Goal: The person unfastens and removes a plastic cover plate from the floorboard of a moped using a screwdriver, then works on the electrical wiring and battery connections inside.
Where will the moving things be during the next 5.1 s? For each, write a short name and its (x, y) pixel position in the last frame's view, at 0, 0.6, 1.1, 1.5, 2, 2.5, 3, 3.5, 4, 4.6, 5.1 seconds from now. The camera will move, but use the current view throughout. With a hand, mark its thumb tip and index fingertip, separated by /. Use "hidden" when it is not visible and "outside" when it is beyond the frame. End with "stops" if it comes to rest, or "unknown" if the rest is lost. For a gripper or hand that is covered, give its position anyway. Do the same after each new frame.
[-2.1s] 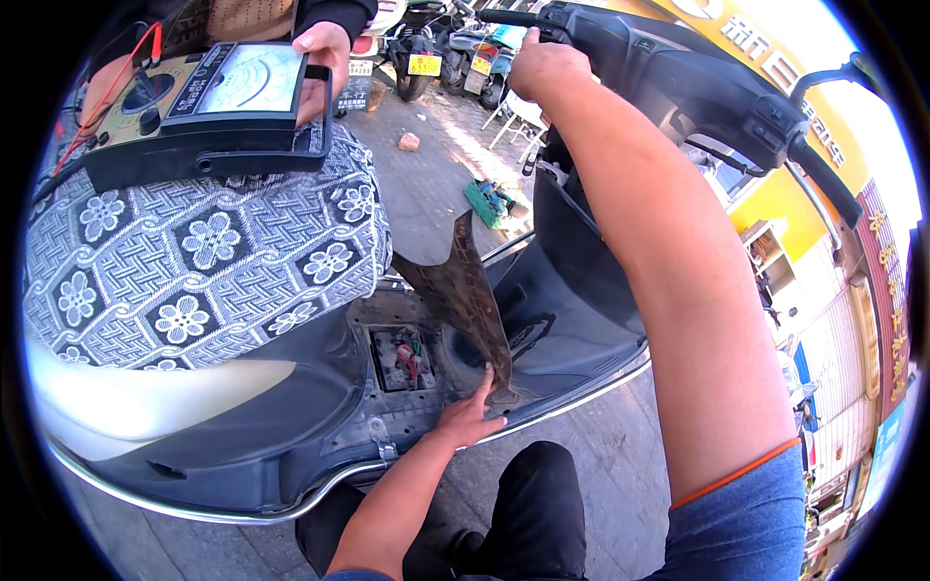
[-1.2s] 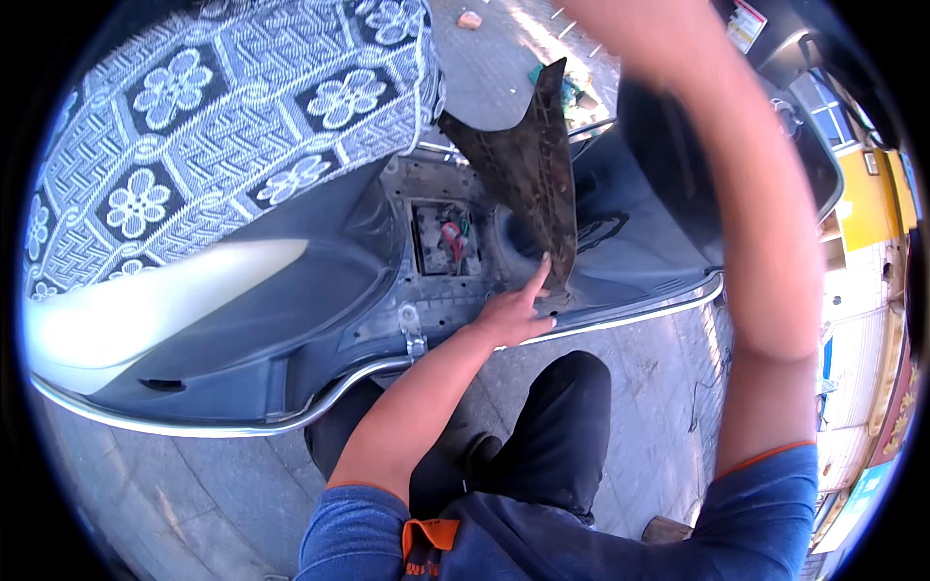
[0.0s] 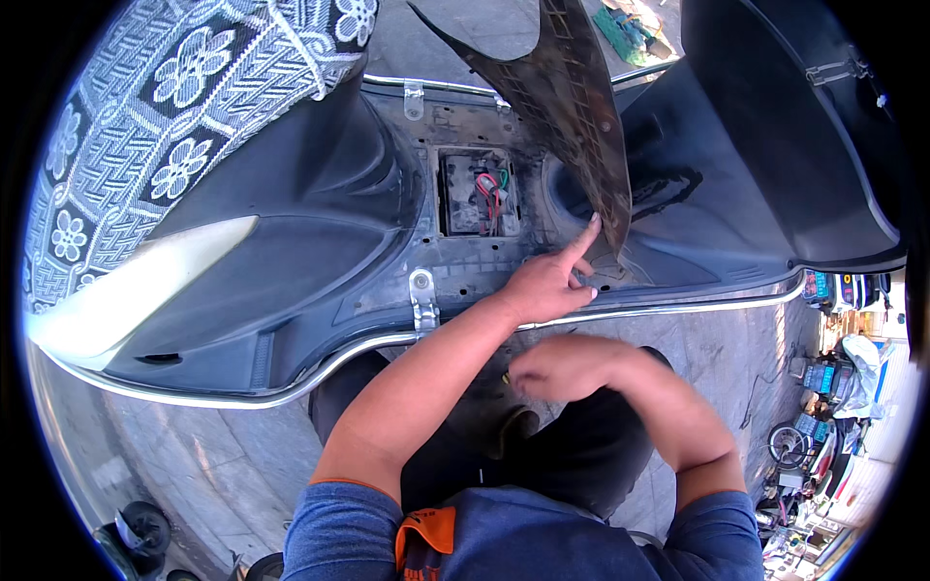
black rubber floor mat: (567, 99) (560, 95) (565, 100) (564, 101) (558, 104) (552, 118) (581, 129) stops
red battery wire: (487, 190) (493, 210) (495, 196) (495, 204) (489, 197) (483, 190) (487, 190) (490, 202) stops
left hand: (591, 297)/(593, 218) (594, 286)/(597, 255) (603, 294)/(595, 249) (600, 290)/(599, 263) (606, 299)/(603, 241) (581, 296)/(580, 284) (527, 266)/(529, 259) (477, 190)/(466, 185) (480, 182)/(468, 195) (484, 179)/(484, 175) (479, 190)/(486, 180)
right hand: (524, 381)/(521, 381) (481, 178)/(486, 166) (502, 178)/(491, 167) (490, 179)/(494, 163) (483, 197)/(469, 192) (496, 191)/(499, 175) (487, 173)/(490, 172) (497, 165)/(493, 180) (483, 213)/(484, 186) (492, 194)/(494, 185) (495, 187)/(492, 183)

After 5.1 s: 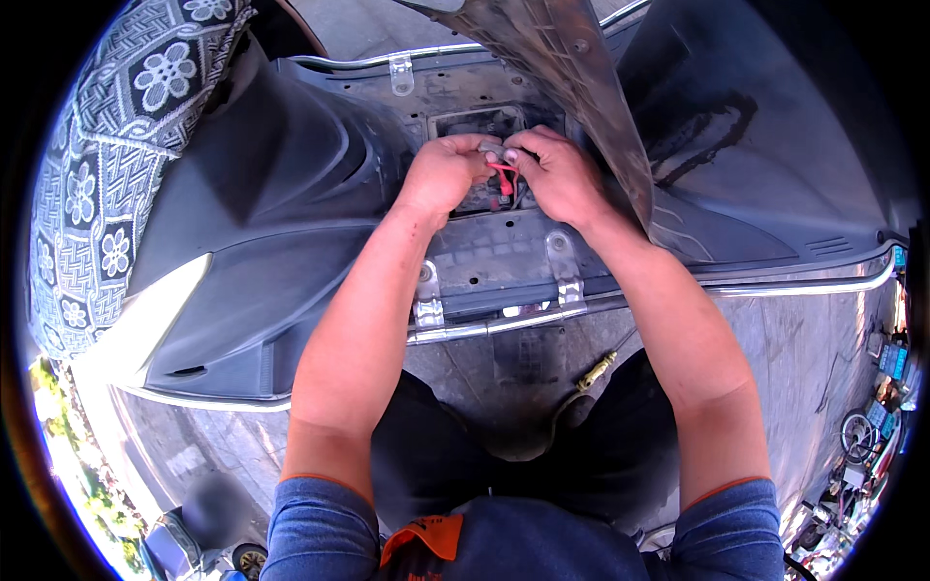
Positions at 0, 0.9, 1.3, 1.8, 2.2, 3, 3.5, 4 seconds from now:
left hand: (495, 160)/(504, 147) (482, 140)/(494, 157) (484, 143)/(501, 143) (477, 149)/(492, 139) (484, 151)/(497, 150) (480, 157)/(476, 163) stops
right hand: (513, 155)/(510, 151) (508, 153)/(510, 150) (504, 140)/(510, 145) (505, 172)/(528, 154) (507, 167)/(516, 159) (509, 158)/(515, 152) (499, 157)/(505, 149) (505, 150)/(510, 154)

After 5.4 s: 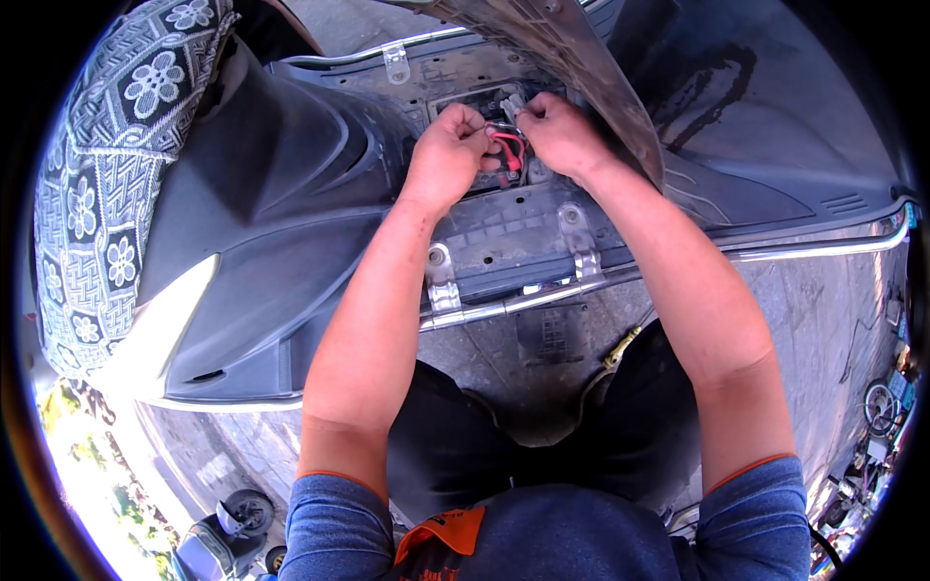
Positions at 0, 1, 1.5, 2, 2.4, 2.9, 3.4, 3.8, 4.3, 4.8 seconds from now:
right hand: (513, 114)/(525, 119) (525, 131)/(529, 130) (518, 146)/(520, 147) (518, 142)/(521, 143) (514, 142)/(519, 136) (518, 142)/(527, 140) (527, 144)/(529, 141) (523, 145)/(527, 140) (514, 146)/(522, 136) (530, 159)/(540, 137)

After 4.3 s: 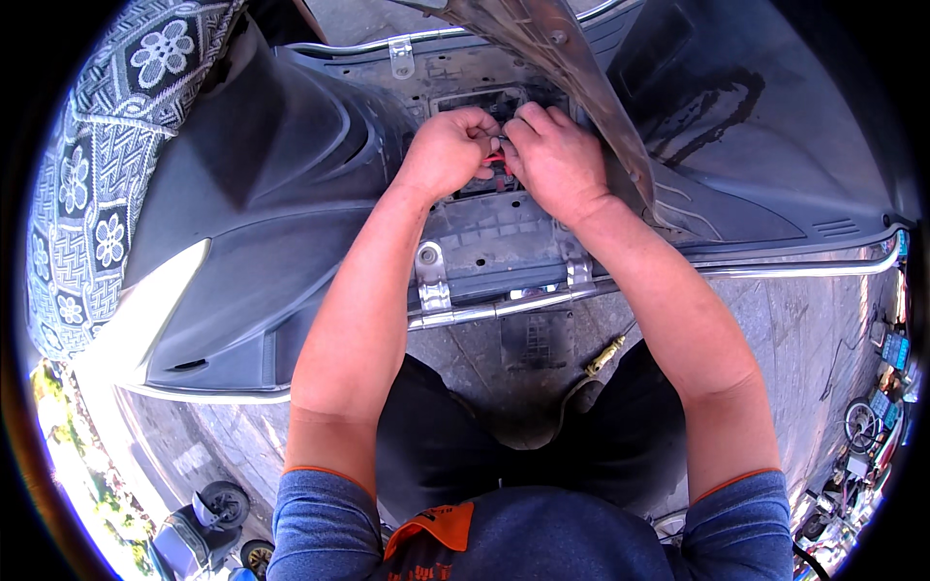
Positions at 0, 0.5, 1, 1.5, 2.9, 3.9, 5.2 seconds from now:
left hand: (496, 141)/(500, 138) (492, 118)/(497, 133) (496, 137)/(478, 146) unknown
right hand: (512, 150)/(520, 141) (527, 165)/(539, 143) (584, 225)/(595, 227) (574, 225)/(586, 226) (578, 227)/(589, 230) (572, 224)/(584, 227) (569, 221)/(581, 223)

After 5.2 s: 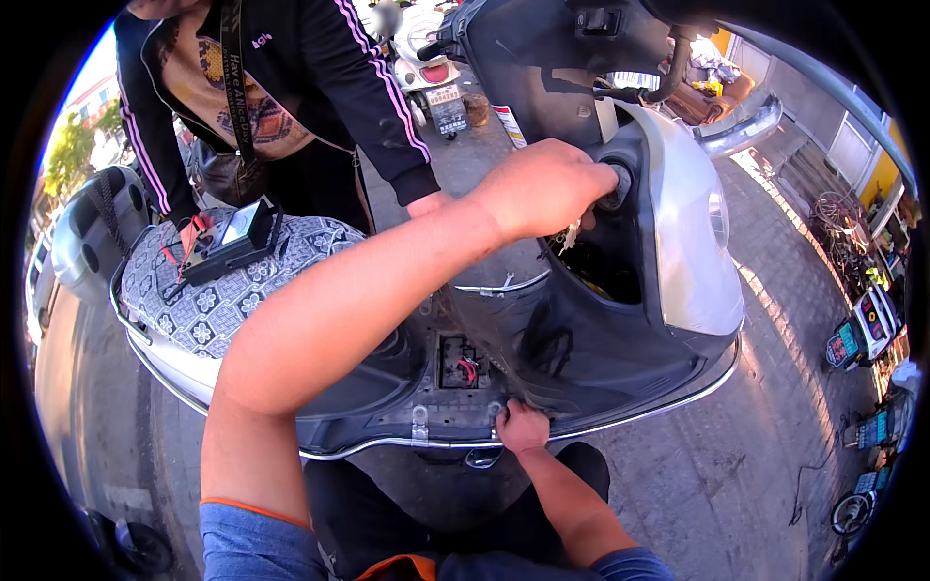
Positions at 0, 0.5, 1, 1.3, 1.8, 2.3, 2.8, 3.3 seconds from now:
bunch of keys: (575, 221) (597, 175) (575, 188) (575, 188) (575, 188) (575, 188) (575, 188) hidden
left hand: (612, 182)/(587, 199) (601, 186)/(570, 179) (448, 76)/(454, 90) (449, 70)/(447, 52) (447, 69)/(448, 49) (444, 74)/(443, 48) (428, 144)/(438, 142) (443, 395)/(441, 400)

